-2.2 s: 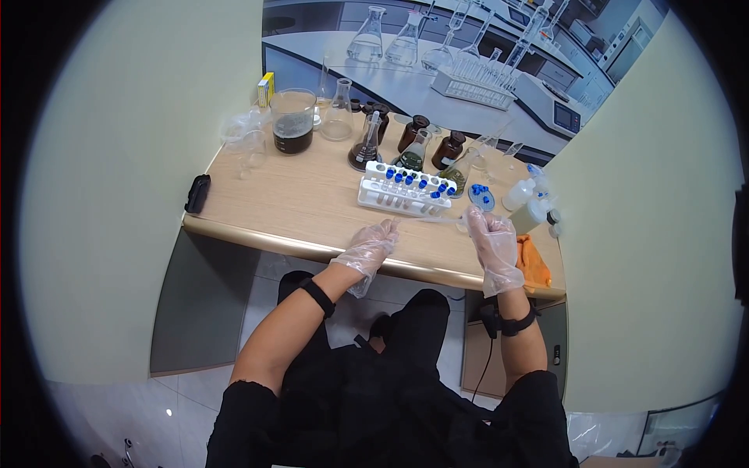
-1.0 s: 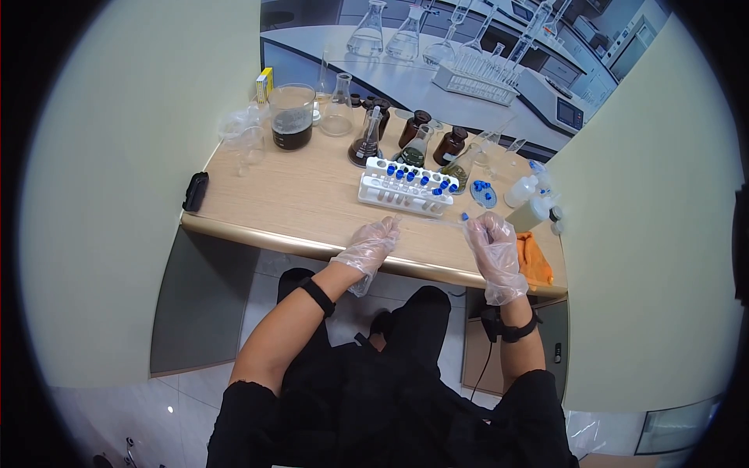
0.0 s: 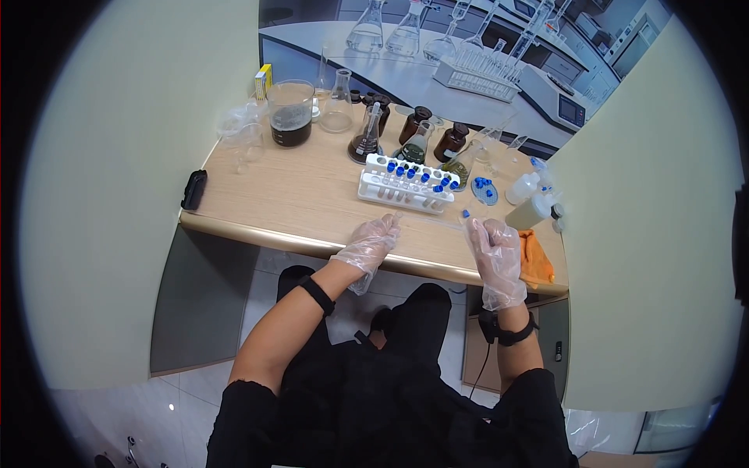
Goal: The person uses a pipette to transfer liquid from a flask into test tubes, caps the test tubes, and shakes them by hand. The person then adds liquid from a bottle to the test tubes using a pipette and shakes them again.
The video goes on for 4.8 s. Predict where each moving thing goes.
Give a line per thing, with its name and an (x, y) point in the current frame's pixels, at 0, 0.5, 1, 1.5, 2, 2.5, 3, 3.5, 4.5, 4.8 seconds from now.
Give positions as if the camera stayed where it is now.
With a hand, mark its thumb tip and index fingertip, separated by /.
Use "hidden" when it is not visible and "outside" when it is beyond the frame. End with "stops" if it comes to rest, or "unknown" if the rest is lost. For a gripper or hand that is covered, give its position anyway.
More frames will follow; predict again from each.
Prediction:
clear plastic pipette: (447, 223) (448, 227) (468, 174) (395, 87) (382, 101) (382, 101) (385, 100) (441, 103) (441, 205) (438, 211)
right hand: (472, 223)/(485, 244) (473, 223)/(485, 249) (485, 163)/(492, 172) (404, 67)/(413, 73) (381, 92)/(391, 96) (381, 91)/(393, 96) (386, 89)/(398, 93) (452, 88)/(461, 96) (470, 205)/(471, 216) (468, 210)/(479, 234)

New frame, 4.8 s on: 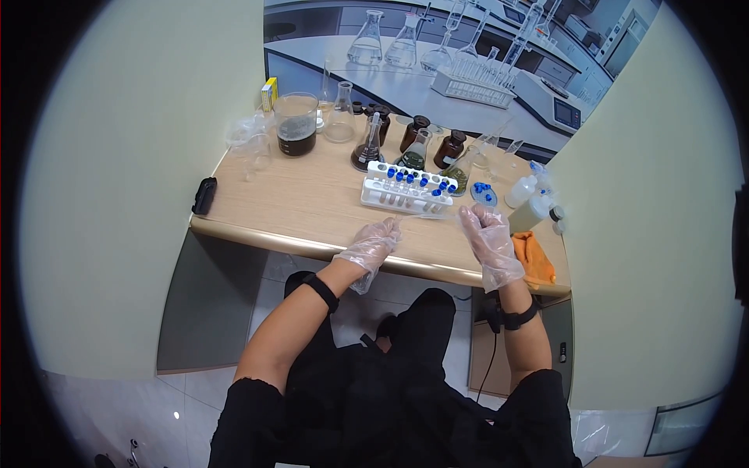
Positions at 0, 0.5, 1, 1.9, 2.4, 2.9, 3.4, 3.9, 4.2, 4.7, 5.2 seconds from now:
clear plastic pipette: (435, 213) (435, 216) (435, 218) (433, 133) (421, 139) stops
right hand: (462, 209)/(473, 232) (459, 215)/(468, 227) (459, 214)/(466, 224) (454, 110)/(463, 121) (503, 178)/(502, 179) (477, 223)/(477, 221) (467, 215)/(468, 217) stops

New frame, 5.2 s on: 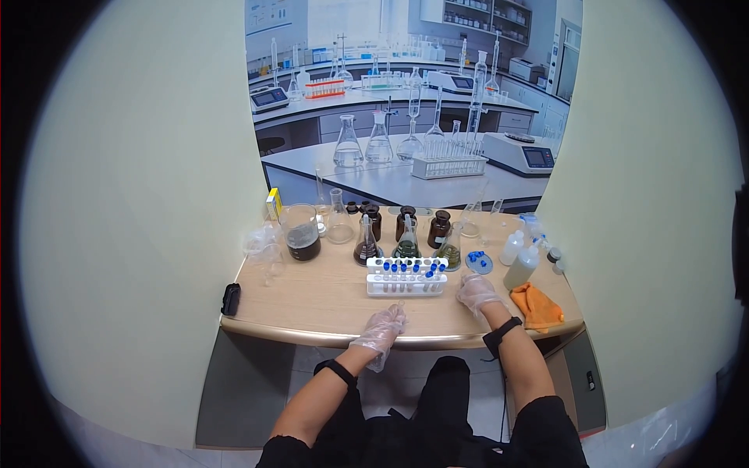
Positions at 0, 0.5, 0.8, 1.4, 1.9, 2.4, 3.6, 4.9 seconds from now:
blue test tube cap: (460, 284) (461, 279) (462, 275) (452, 270) (412, 294) (400, 300) (396, 301) hidden
right hand: (461, 287)/(465, 286) (461, 291)/(460, 288) (461, 287)/(461, 284) (450, 272)/(454, 273) (413, 298)/(411, 293) (402, 304)/(400, 295) (399, 311)/(399, 296) (398, 304)/(395, 297)

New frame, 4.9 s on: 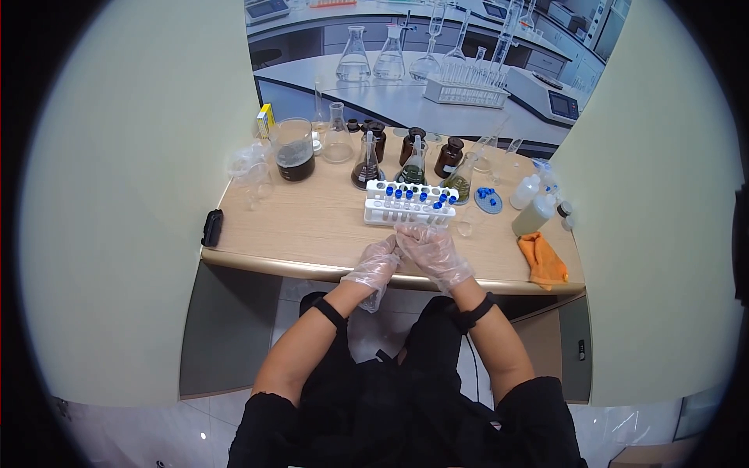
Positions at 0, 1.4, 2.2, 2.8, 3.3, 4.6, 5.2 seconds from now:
clear test tube: (396, 240) (396, 202) (403, 202) (410, 204) (416, 206) (407, 205) (407, 205)
blue test tube cap: hidden (405, 185) (407, 190) (414, 192) (420, 194) (409, 195) (409, 195)
left hand: (401, 252)/(406, 246) (383, 252)/(378, 240) (352, 225)/(355, 218) (396, 216)/(397, 179) (393, 210)/(392, 185) stops
right hand: (401, 237)/(398, 228) (402, 193)/(405, 184) (409, 193)/(409, 184) (434, 206)/(434, 188) (424, 200)/(424, 191) (436, 203)/(434, 193) (437, 202)/(434, 185)

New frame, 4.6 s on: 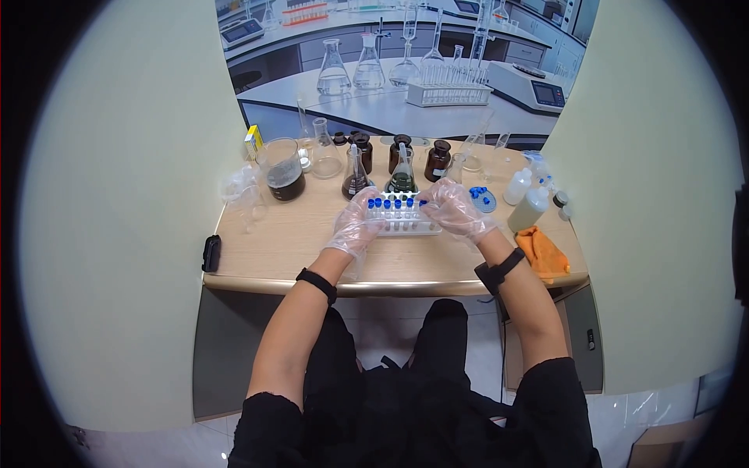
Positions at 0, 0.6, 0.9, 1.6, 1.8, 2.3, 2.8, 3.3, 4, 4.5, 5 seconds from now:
small clear beaker: hidden hidden hidden (455, 232) (455, 232) hidden hidden hidden (487, 214) (488, 231) (488, 231)
right hand: (425, 210)/(422, 200) (425, 209)/(421, 192) (437, 215)/(428, 196) (432, 203)/(433, 192) (428, 202)/(431, 196) (430, 207)/(432, 196) (444, 206)/(444, 195) (444, 208)/(445, 194) (483, 222)/(486, 208) (435, 226)/(438, 192) (426, 224)/(434, 193)

